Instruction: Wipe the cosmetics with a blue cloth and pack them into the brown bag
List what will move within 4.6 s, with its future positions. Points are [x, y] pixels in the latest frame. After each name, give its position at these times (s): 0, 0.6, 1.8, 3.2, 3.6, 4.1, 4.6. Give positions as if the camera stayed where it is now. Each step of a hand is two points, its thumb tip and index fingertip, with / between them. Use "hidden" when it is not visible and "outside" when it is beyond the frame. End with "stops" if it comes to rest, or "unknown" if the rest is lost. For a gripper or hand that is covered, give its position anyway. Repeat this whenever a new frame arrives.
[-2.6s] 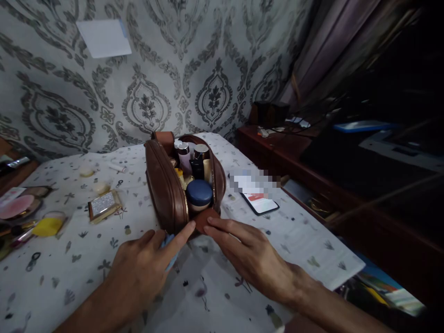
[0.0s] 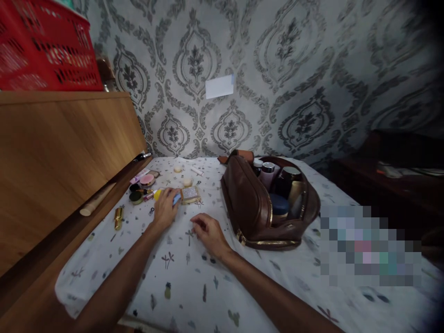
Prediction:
blue cloth: [176, 199] [169, 197] [145, 200] [144, 194] [143, 196] [143, 195] [145, 193]
left hand: [175, 200]/[180, 190] [167, 200]/[171, 189] [140, 194]/[141, 188] [142, 198]/[143, 186] [142, 197]/[140, 191] [144, 197]/[141, 197] [148, 189]/[144, 184]

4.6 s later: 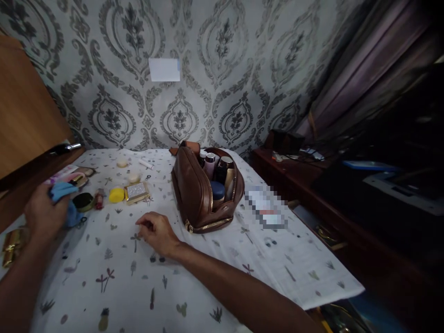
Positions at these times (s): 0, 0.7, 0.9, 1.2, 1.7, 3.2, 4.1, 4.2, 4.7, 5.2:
blue cloth: [65, 199] [127, 216] hidden hidden hidden [131, 213] [58, 195] [59, 194] [61, 193] [73, 181]
pink and white squeeze tube: [62, 173] [62, 173] [62, 173] [62, 173] [62, 173] [62, 173] [62, 173] [62, 173] [63, 168] [86, 170]
slim black and gold cosmetic bottle: hidden [148, 198] [152, 192] [154, 189] [157, 196] [141, 204] [132, 210] [132, 210] [134, 209] [136, 210]
left hand: [71, 193]/[64, 187] [131, 213]/[136, 203] unknown
right hand: [141, 229]/[134, 227] [145, 206]/[147, 213] [152, 201]/[149, 211] [155, 197]/[151, 209] [150, 203]/[149, 204] [146, 206]/[147, 199] [143, 212]/[144, 204] [144, 212]/[144, 204] [143, 212]/[144, 206] [142, 214]/[144, 208]

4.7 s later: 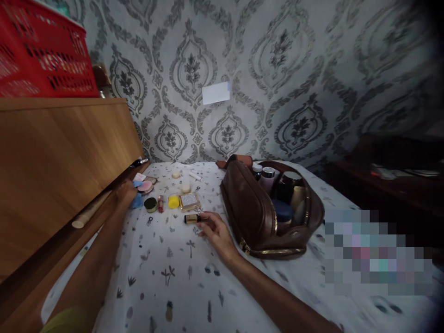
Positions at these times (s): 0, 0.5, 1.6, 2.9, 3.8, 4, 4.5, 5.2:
blue cloth: [137, 196] [145, 188] [191, 214] [196, 242] [190, 242] [194, 243] [206, 235] [190, 239]
pink and white squeeze tube: [139, 178] [152, 180] [194, 201] [206, 224] [200, 228] [205, 236] [210, 238] [204, 233]
slim black and gold cosmetic bottle: [194, 218] [195, 219] [207, 214] [201, 216] stops
left hand: [136, 188]/[130, 184] [145, 190]/[145, 181] [183, 213]/[190, 204] [201, 218]/[199, 216] [191, 219]/[189, 217] [198, 227]/[198, 227] [204, 239]/[213, 234] [191, 220]/[196, 216]
right hand: [199, 223]/[198, 217] [198, 224]/[198, 218] [206, 217]/[196, 221] [201, 232]/[206, 217] [201, 244]/[201, 234] [205, 244]/[202, 236] stops

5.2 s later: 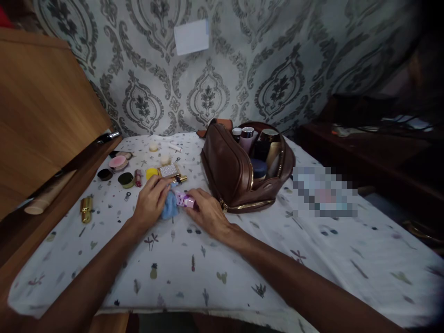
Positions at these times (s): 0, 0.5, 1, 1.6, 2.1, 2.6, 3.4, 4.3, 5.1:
blue cloth: [170, 205] [167, 208] [165, 200] [176, 211] [164, 204] [171, 203] [176, 207] [171, 202] [176, 191]
pink and white squeeze tube: [185, 200] [182, 201] [181, 197] [184, 203] [178, 200] [183, 199] [185, 195] [179, 199] [184, 183]
left hand: [170, 187]/[176, 183] [173, 186]/[170, 189] [162, 179]/[161, 187] [179, 190]/[177, 196] [166, 182]/[164, 192] [169, 187]/[172, 191] [181, 198]/[181, 198] [169, 186]/[172, 186] [182, 189]/[188, 188]
right hand: [187, 207]/[185, 199] [186, 208]/[182, 200] [182, 203]/[187, 199] [181, 209]/[186, 204] [183, 207]/[178, 195] [181, 204]/[181, 197] [188, 193]/[187, 187] [182, 195]/[189, 198] [174, 206]/[184, 195]

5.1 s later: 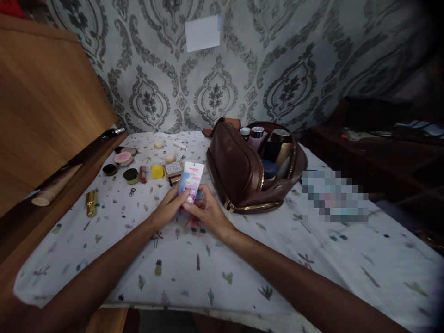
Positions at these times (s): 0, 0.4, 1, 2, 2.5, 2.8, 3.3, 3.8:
blue cloth: [182, 189] [180, 201] [179, 194] [180, 194] [185, 206] [175, 196] [269, 223] [274, 233]
pink and white squeeze tube: [191, 181] [198, 184] [202, 186] [204, 185] [203, 181] [199, 188] [381, 169] [317, 158]
left hand: [189, 188]/[194, 186] [186, 186]/[191, 193] [178, 183]/[186, 175] [189, 193]/[184, 184] [194, 205]/[184, 206] [181, 187]/[180, 187] [269, 211]/[273, 183] [268, 210]/[279, 199]
right hand: [181, 204]/[190, 193] [189, 192]/[191, 193] [199, 183]/[199, 190] [201, 181]/[199, 193] [192, 193]/[191, 190] [203, 203]/[206, 202] [403, 175]/[418, 157] [323, 162]/[322, 137]

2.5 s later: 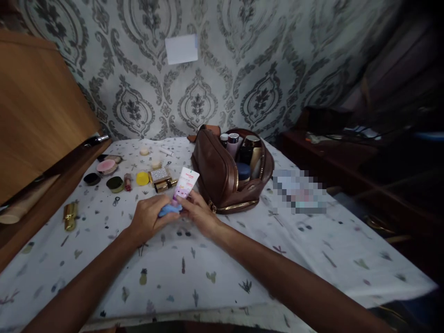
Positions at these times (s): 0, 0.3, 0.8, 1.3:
blue cloth: [169, 210] [159, 201] [243, 219] [247, 228]
pink and white squeeze tube: [185, 185] [181, 192] [314, 168] [275, 160]
left hand: [177, 209]/[168, 210] [164, 192]/[164, 192] [243, 209]/[246, 184] [242, 208]/[252, 197]
right hand: [174, 197]/[175, 194] [184, 206]/[188, 204] [326, 172]/[336, 158] [279, 164]/[278, 143]

